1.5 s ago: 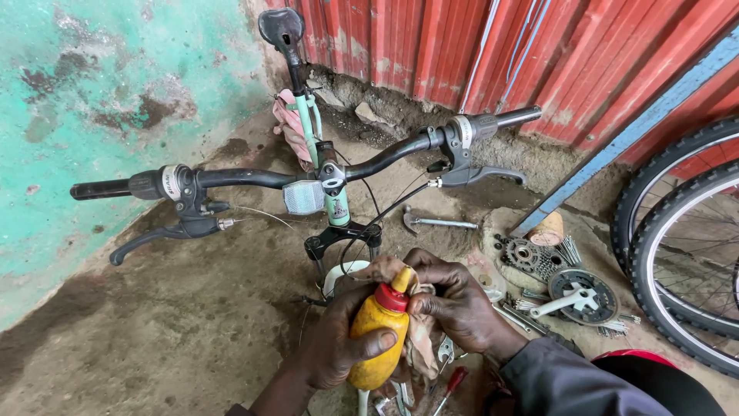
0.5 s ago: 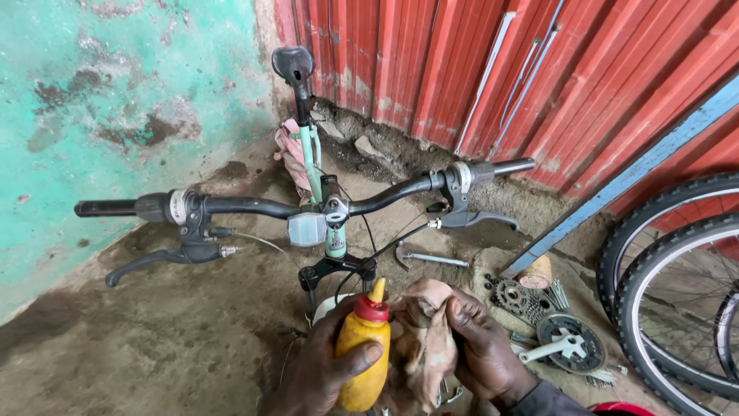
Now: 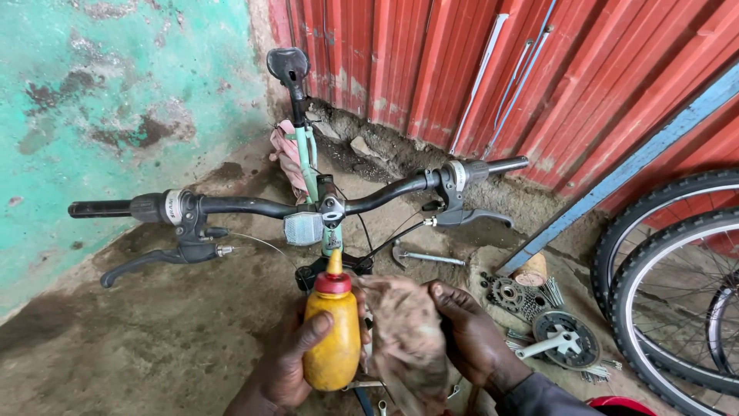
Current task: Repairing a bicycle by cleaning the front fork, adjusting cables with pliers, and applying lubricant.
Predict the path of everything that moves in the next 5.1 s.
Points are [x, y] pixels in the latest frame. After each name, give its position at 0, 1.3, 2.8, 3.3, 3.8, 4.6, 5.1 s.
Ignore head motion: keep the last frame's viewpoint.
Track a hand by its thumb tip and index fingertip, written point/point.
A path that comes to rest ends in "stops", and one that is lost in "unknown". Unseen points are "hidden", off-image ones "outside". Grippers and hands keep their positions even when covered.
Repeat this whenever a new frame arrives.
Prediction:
yellow squeeze bottle with red cap: [331, 329] [260, 339] [366, 356] [362, 344] [362, 333] [340, 351] [377, 332]
dirty beige rag: [403, 339] [340, 355] [411, 323] hidden hidden [515, 281] [422, 317]
left hand: [326, 324]/[352, 285] [259, 338]/[279, 304] [333, 313]/[368, 313] [324, 309]/[350, 304] [329, 302]/[346, 310] [326, 332]/[347, 337] [377, 342]/[376, 301]
right hand: [434, 295]/[421, 293] [287, 308]/[275, 297] [395, 329]/[391, 299] unknown

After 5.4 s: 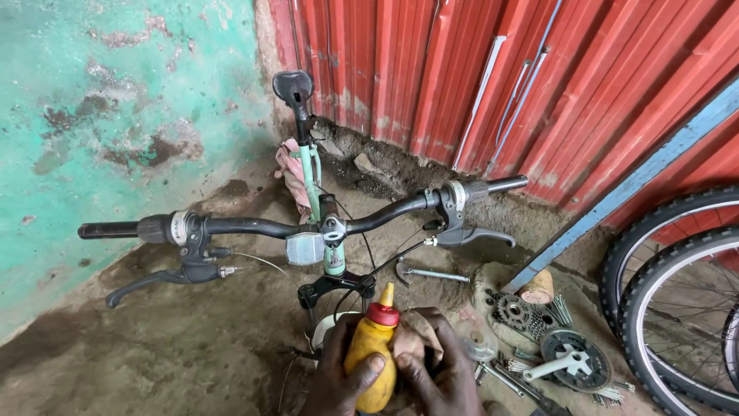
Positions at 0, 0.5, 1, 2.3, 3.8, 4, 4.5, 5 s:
yellow squeeze bottle with red cap: [373, 355] [377, 359] [385, 358] [398, 348] [394, 358] [397, 357] [337, 319] [375, 350]
dirty beige rag: [413, 337] [424, 345] [427, 336] [419, 318] [409, 340] [417, 315] [363, 337] [381, 392]
left hand: [376, 362]/[376, 322] [370, 361]/[385, 327] [388, 357]/[389, 333] [379, 350]/[398, 331] [409, 364]/[393, 328] [400, 359]/[399, 323] [339, 334]/[359, 312] [357, 350]/[364, 330]
right hand: [395, 359]/[395, 321] [408, 341]/[402, 329] [413, 335]/[410, 326] [414, 326]/[412, 309] [402, 340]/[416, 343] [421, 323]/[418, 321] [388, 376]/[388, 384] [384, 370]/[380, 334]

